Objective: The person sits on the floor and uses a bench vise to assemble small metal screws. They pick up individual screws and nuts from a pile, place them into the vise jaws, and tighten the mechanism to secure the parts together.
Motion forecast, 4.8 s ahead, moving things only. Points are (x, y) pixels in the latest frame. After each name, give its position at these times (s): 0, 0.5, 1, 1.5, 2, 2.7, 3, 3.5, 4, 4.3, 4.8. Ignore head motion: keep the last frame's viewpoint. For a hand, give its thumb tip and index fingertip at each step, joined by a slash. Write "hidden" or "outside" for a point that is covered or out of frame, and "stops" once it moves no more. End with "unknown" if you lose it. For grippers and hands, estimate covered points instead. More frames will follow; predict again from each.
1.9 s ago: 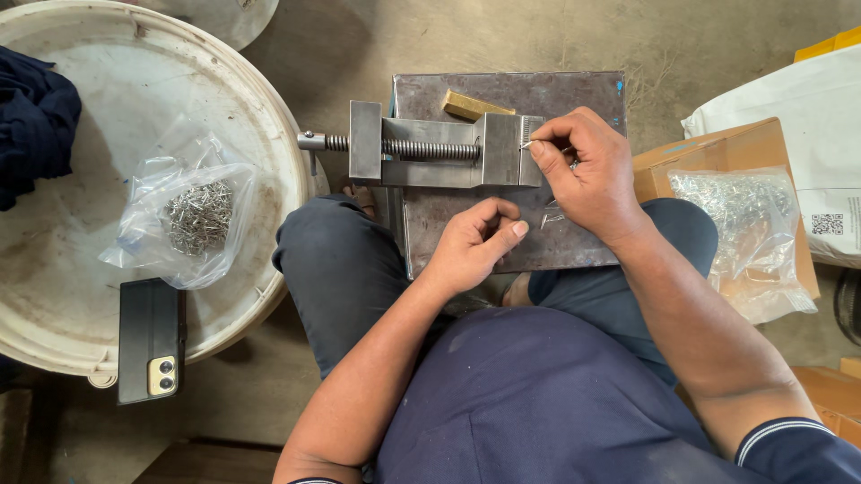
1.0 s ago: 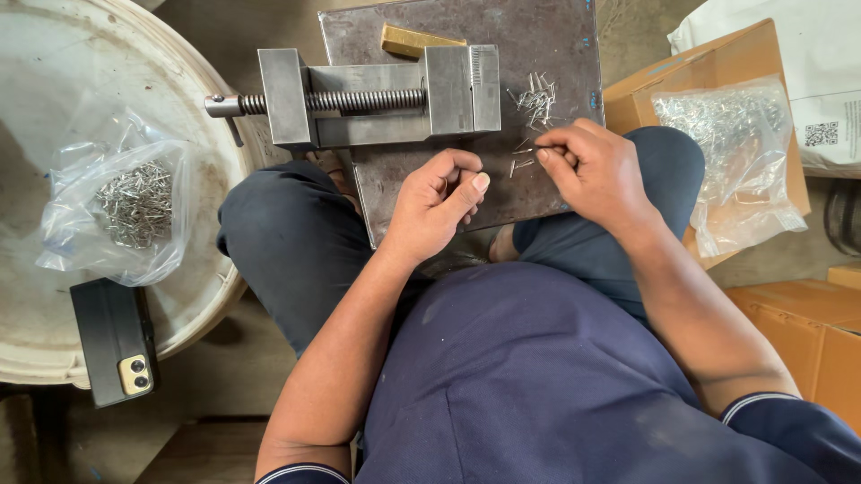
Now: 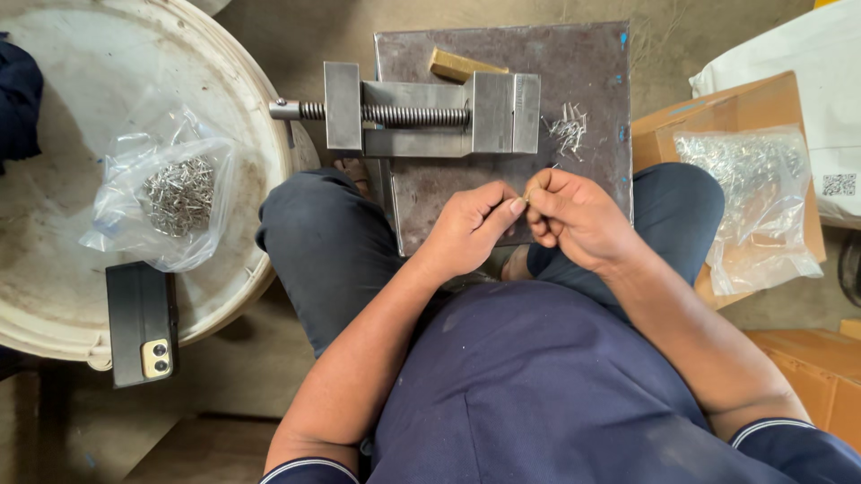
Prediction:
small bent metal pin: (525, 200) (534, 129) (524, 113) (524, 113) (520, 114) hidden hidden hidden hidden hidden hidden
small bent metal pin: hidden hidden hidden hidden hidden (551, 170) (546, 173) (521, 201) (519, 186) (522, 112) (519, 113)
left hand: (520, 204)/(521, 214) (517, 199)/(520, 192) (523, 205)/(522, 195) (526, 208)/(523, 194) (523, 205)/(520, 192) (514, 203)/(513, 192) (515, 206)/(514, 194) (515, 200)/(518, 208) (507, 190)/(517, 195) (519, 202)/(519, 186) (525, 208)/(522, 191)
right hand: (539, 192)/(535, 197) (549, 130)/(553, 124) (534, 111)/(538, 107) (532, 113)/(537, 109) (540, 114)/(539, 104) (558, 170)/(562, 165) (555, 172)/(562, 170) (524, 200)/(537, 194) (530, 185)/(533, 177) (536, 112)/(541, 105) (530, 110)/(533, 106)

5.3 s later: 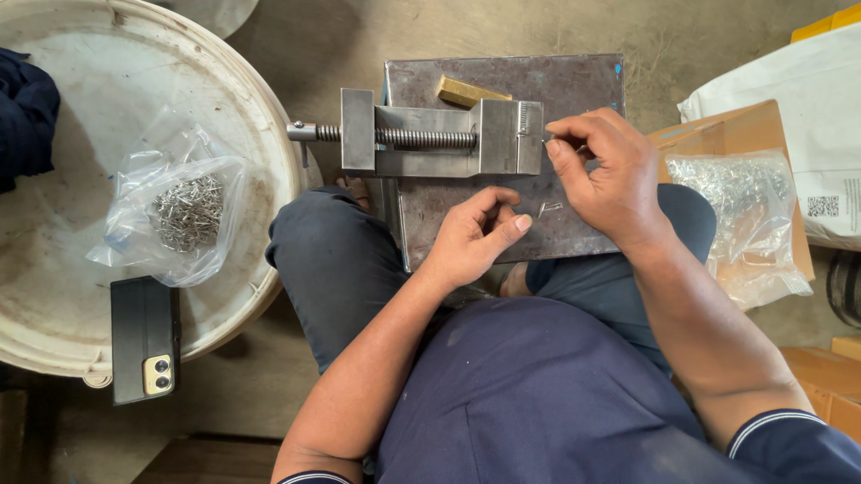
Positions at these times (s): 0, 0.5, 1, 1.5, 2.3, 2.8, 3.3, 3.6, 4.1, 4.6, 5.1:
small bent metal pin: (552, 207) (552, 207) (552, 207) (553, 207) (527, 219) (528, 145) (527, 141) (526, 141) (520, 162) hidden hidden
left hand: (527, 224)/(523, 206) (524, 224)/(521, 206) (518, 222)/(515, 208) (518, 221)/(515, 206) (520, 218)/(518, 236) (526, 226)/(525, 213) (531, 231)/(528, 215) (533, 232)/(529, 216) (526, 226)/(522, 214) (520, 224)/(518, 214) (534, 222)/(527, 218)
right hand: (552, 142)/(554, 129) (537, 143)/(533, 131) (570, 184)/(569, 175) (560, 209)/(564, 208) (534, 224)/(530, 214) (538, 141)/(541, 139) (534, 139)/(540, 139) (535, 139)/(543, 138) (531, 163)/(531, 154) (568, 209)/(571, 201) (559, 222)/(564, 216)

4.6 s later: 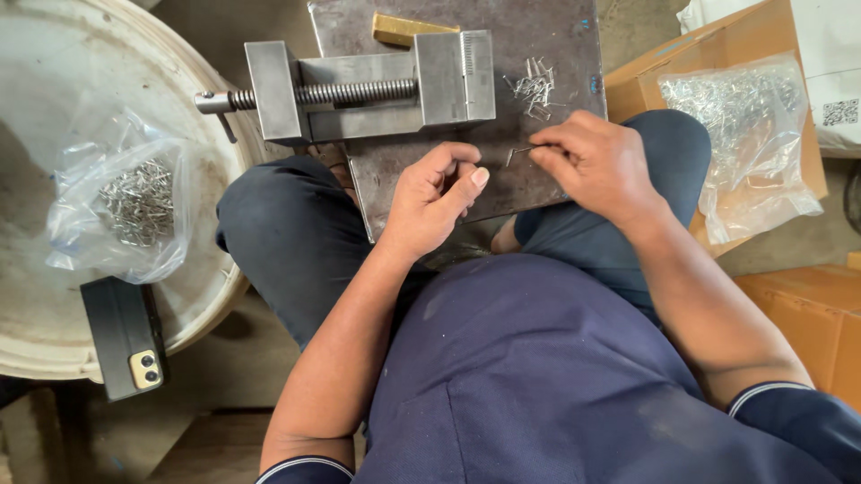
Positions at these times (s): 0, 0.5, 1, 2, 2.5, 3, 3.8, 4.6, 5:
small bent metal pin: (523, 149) (511, 165) (489, 170) (477, 111) (477, 111) (477, 111) hidden hidden hidden
small bent metal pin: (510, 157) (510, 157) (510, 157) (510, 157) (511, 161) (493, 174) (479, 114) hidden hidden
small pile of metal pins: (535, 89) (535, 89) (535, 89) (535, 89) (535, 89) (535, 89) hidden (556, 151) (544, 158)
left hand: (482, 178)/(481, 166) (498, 174)/(493, 169) (475, 169)/(489, 179) (455, 166)/(454, 166) (468, 164)/(462, 159) (490, 186)/(489, 184) (487, 176)/(481, 167) (484, 176)/(476, 164) (478, 166)/(473, 159)
right hand: (538, 154)/(541, 144) (524, 171)/(529, 163) (503, 172)/(504, 162) (532, 130)/(532, 119) (510, 161)/(524, 152) (498, 172)/(500, 166) (491, 118)/(495, 105) (537, 182)/(531, 160) (563, 160)/(563, 152)

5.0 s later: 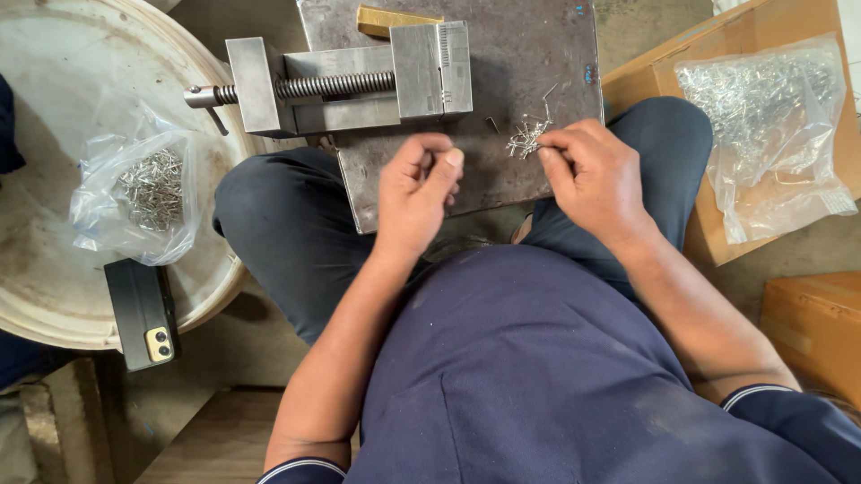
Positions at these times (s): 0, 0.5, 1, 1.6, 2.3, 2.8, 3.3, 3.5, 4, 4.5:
small bent metal pin: (492, 124) (492, 124) (492, 124) (502, 124) (479, 174) (473, 112) (455, 102) (456, 101) hidden hidden
left hand: (457, 154)/(455, 147) (466, 170)/(465, 158) (464, 173)/(466, 162) (466, 173)/(468, 163) (483, 185)/(487, 184) (458, 161)/(469, 152) (468, 167)/(475, 156) (469, 167)/(475, 153) (464, 169)/(468, 154) (466, 165)/(468, 147)
right hand: (545, 147)/(545, 139) (531, 164)/(539, 165) (520, 156)/(524, 150) (509, 117)/(515, 107) (484, 171)/(489, 166) (485, 107)/(491, 98) (469, 99)/(474, 93) (467, 100)/(472, 93) (579, 51)/(580, 39) (559, 93)/(572, 91)

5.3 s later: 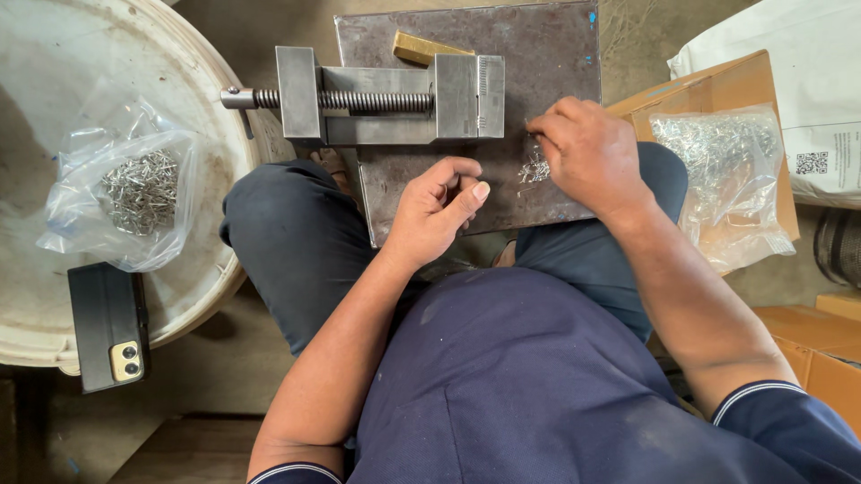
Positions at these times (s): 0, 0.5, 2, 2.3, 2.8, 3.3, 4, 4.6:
small bent metal pin: (529, 136) (529, 137) (499, 189) (489, 185) (496, 133) (488, 130) hidden hidden
small bent metal pin: hidden hidden hidden hidden hidden hidden (563, 151) (534, 168)
left hand: (484, 190)/(484, 177) (484, 191)/(485, 178) (486, 191)/(492, 190) (483, 189)/(484, 204) (472, 178)/(475, 181) (481, 184)/(479, 179) (472, 184)/(472, 174) (481, 189)/(482, 172)
right hand: (541, 137)/(535, 129) (531, 138)/(540, 139) (512, 185)/(511, 188) (497, 191)/(494, 184) (509, 132)/(513, 125) (495, 134)/(495, 123) (570, 160)/(575, 152) (544, 164)/(541, 166)

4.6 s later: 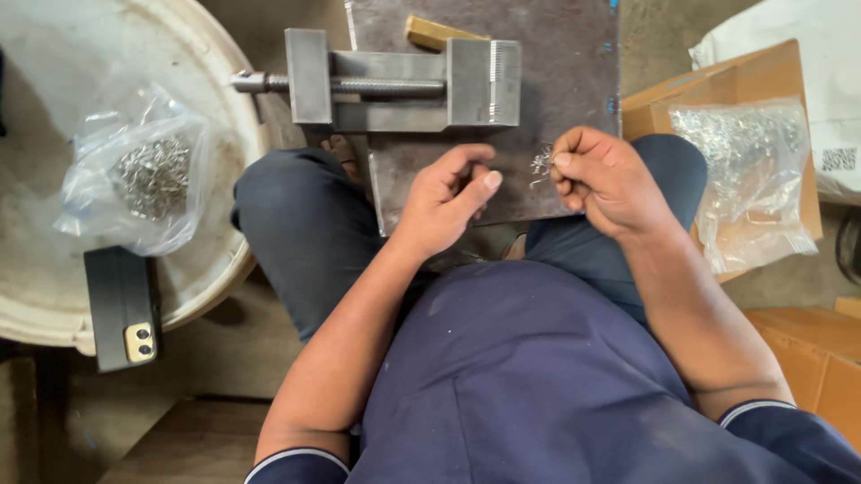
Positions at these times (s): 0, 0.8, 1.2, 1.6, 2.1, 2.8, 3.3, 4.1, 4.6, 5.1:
small bent metal pin: (552, 160) (509, 122) (506, 117) hidden hidden hidden hidden hidden hidden hidden
small bent metal pin: (534, 184) (534, 184) (534, 184) (534, 184) (534, 184) (541, 193) (529, 192) (508, 180) (510, 121) (511, 115)
left hand: (496, 180)/(497, 163) (495, 173)/(495, 174) (501, 177)/(499, 175) (496, 178)/(493, 172) (490, 179)/(489, 170) (491, 182)/(489, 172) (499, 186)/(497, 171) (498, 182)/(502, 198) (506, 187)/(505, 186) (509, 190)/(506, 185)
right hand: (562, 155)/(559, 158) (521, 122)/(526, 115) (514, 117)/(519, 111) (571, 104)/(573, 91) (586, 147)/(587, 139) (541, 201)/(547, 188) (533, 193)/(537, 191) (517, 182)/(518, 176) (519, 122)/(523, 115) (523, 124)/(523, 109)

